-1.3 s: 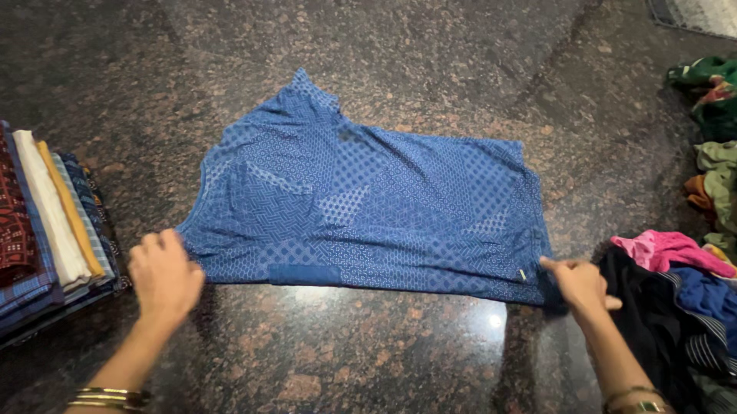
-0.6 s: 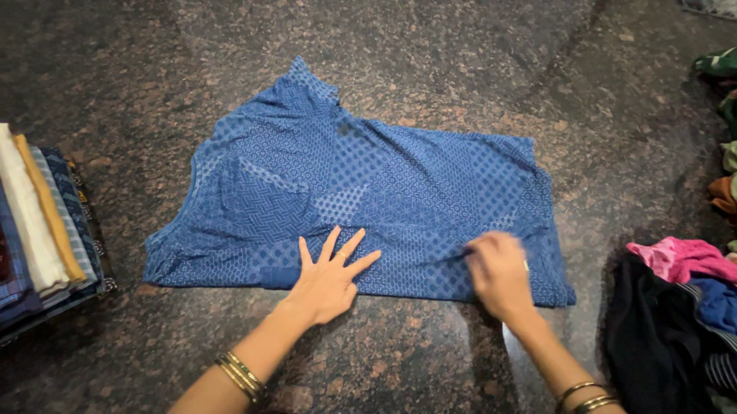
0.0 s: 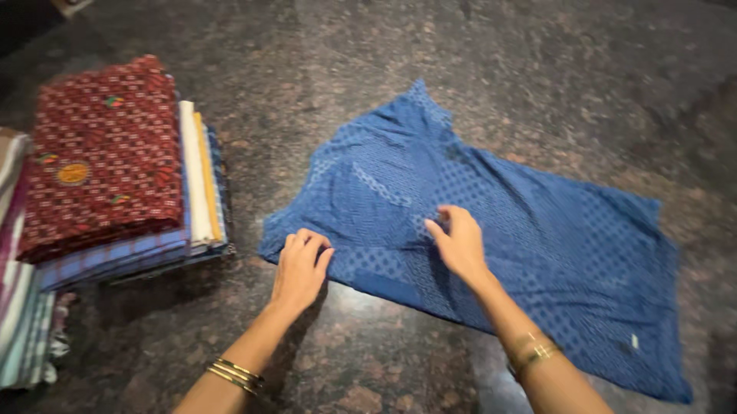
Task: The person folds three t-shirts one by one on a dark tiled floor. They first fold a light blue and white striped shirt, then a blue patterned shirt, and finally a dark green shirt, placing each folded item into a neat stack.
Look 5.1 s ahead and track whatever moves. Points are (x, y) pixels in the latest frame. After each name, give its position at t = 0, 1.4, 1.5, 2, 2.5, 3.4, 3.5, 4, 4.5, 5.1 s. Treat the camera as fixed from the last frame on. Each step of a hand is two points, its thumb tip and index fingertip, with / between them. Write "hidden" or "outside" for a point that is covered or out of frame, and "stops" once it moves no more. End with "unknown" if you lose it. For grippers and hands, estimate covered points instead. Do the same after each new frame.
blue patterned t-shirt: (461, 236) (461, 230) (462, 232) (454, 241) (454, 241) (450, 239) (450, 239) (442, 242) (457, 238) (449, 245)
left hand: (331, 252)/(327, 248) (321, 227)/(328, 199) (357, 228)/(363, 206) (453, 210)/(462, 180) (474, 209)/(471, 174) (582, 297)/(604, 273) (585, 305)/(615, 277) (578, 305)/(626, 283) (593, 267)/(593, 258) (449, 160)/(452, 145)
right hand: (428, 221)/(441, 206) (423, 253)/(418, 238) (441, 241)/(444, 221) (592, 220)/(616, 198) (591, 258)/(603, 231) (654, 248)/(645, 258) (649, 254)/(636, 254) (639, 227)/(692, 208) (590, 226)/(582, 210) (600, 214)/(610, 196)

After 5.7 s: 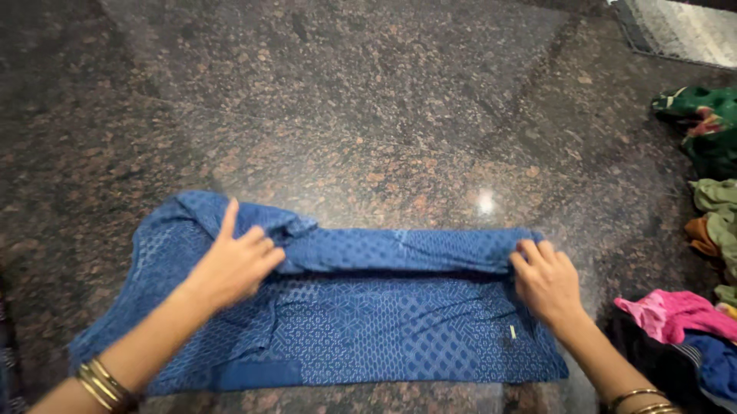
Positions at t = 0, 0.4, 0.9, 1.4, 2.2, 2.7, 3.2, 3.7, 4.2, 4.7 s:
blue patterned t-shirt: (328, 301) (332, 303) (334, 305) (334, 305) (336, 294) (356, 292) (334, 291) (345, 296) (349, 302) (330, 303)
left hand: (256, 274)/(274, 255) (255, 293)/(277, 273) (352, 298)/(346, 274) (342, 324)/(343, 301) (114, 241)/(184, 255) (183, 240)/(177, 217) (185, 256)/(190, 253) (200, 305)/(199, 290) (174, 289)/(162, 280) (285, 324)/(288, 279)
right hand: (518, 270)/(513, 258) (539, 288)/(531, 277) (454, 284)/(448, 264) (467, 266)/(504, 247) (181, 358)/(165, 340) (290, 259)/(277, 238) (262, 296)/(238, 248) (272, 248)/(283, 253) (290, 273)/(301, 251) (285, 341)/(290, 291)

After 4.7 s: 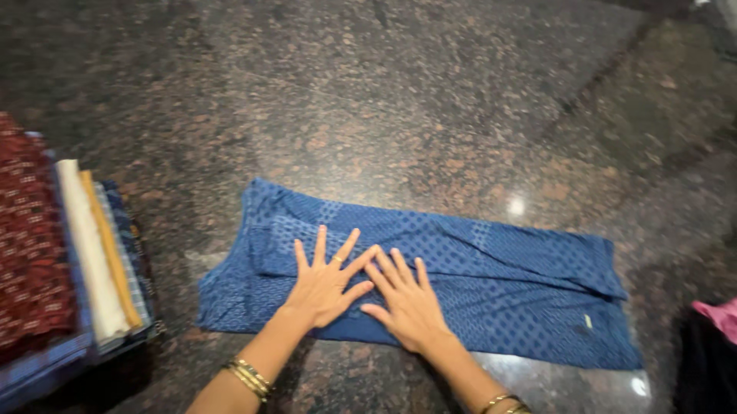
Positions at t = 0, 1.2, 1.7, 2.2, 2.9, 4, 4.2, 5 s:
blue patterned t-shirt: (415, 276) (424, 285) (403, 289) (369, 277) (359, 278) (421, 257) (424, 271) (481, 330)
left hand: (371, 289)/(376, 248) (484, 315)/(482, 271) (299, 228)/(330, 239) (329, 240)/(311, 217) (329, 270)/(311, 268) (381, 296)/(361, 261) (377, 327)/(370, 298) (442, 287)/(450, 293)
right hand: (368, 305)/(376, 259) (633, 294)/(646, 296) (471, 250)/(464, 237) (395, 281)/(408, 250) (428, 271)/(429, 269) (454, 301)/(483, 269) (463, 317)/(490, 288) (532, 342)/(511, 322)

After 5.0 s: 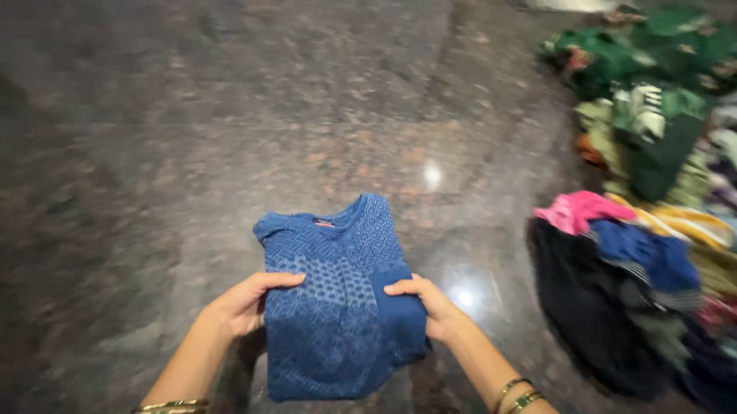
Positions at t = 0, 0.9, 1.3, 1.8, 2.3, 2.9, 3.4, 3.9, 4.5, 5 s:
blue patterned t-shirt: (340, 299) outside outside outside outside outside outside stops
black garment: (593, 310) (593, 310) (593, 310) (593, 310) (593, 310) (593, 310) (593, 310) (593, 310) (593, 310) (557, 310)
left hand: (298, 278)/(314, 280) outside outside outside outside outside outside outside (590, 276)/(578, 243) (548, 279)/(550, 242)
right hand: (388, 290)/(374, 281) outside outside outside outside outside outside outside (721, 306)/(709, 289) (581, 306)/(571, 273)

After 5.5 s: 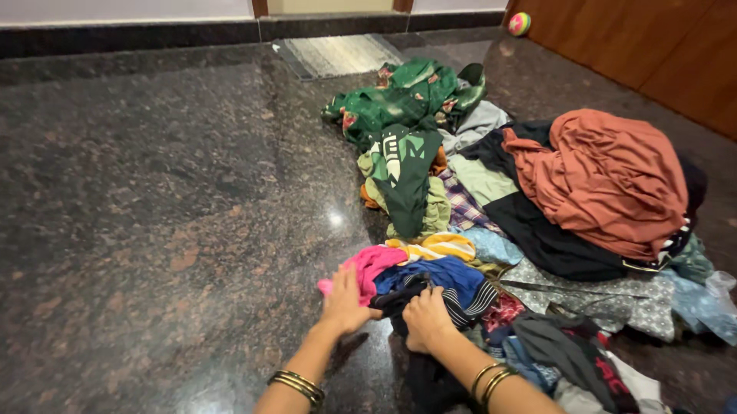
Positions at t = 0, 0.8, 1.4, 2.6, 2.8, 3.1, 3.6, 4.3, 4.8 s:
dark green printed t-shirt: (403, 173) (241, 263) (94, 343) (56, 257) (91, 301) (65, 387) (64, 336) (28, 386) (57, 390)
black garment: (428, 351) (379, 347) stops
left hand: (380, 316)/(349, 264) (213, 261)/(241, 258) outside/(57, 318) outside outside outside outside outside outside
right hand: (412, 336)/(415, 308) (259, 339)/(244, 325) (82, 337)/(90, 263) (64, 259)/outside (149, 228)/(96, 185) (205, 350)/(163, 302) (217, 258)/(183, 182) (145, 219)/(138, 193) (120, 229)/(130, 197)

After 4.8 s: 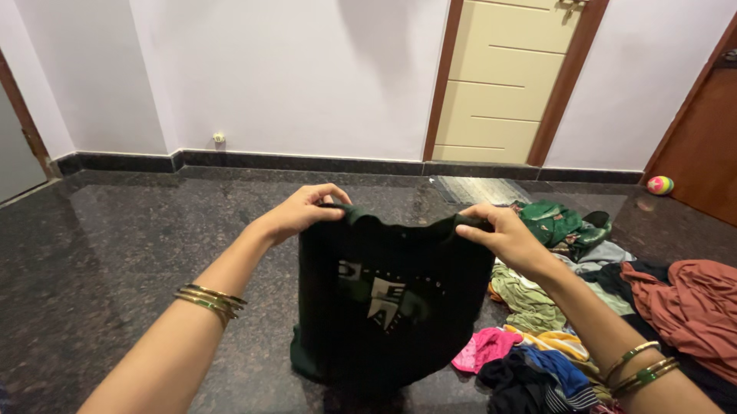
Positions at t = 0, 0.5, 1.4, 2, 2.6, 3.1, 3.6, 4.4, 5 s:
dark green printed t-shirt: (386, 299) (384, 303) (410, 241) (411, 171) (313, 311) (298, 316) (249, 355) (279, 391) (282, 407)
left hand: (342, 216)/(347, 211) (346, 203)/(340, 196) (274, 139)/(280, 119) (315, 95)/(338, 84) (229, 289)/(215, 269) outside/(294, 399) outside outside outside
right hand: (461, 231)/(457, 224) (482, 289)/(487, 263) (573, 147)/(574, 144) (522, 145)/(517, 119) outside/(289, 393) (370, 359)/(360, 342) (310, 405)/(315, 381) outside (363, 371)/(367, 360)

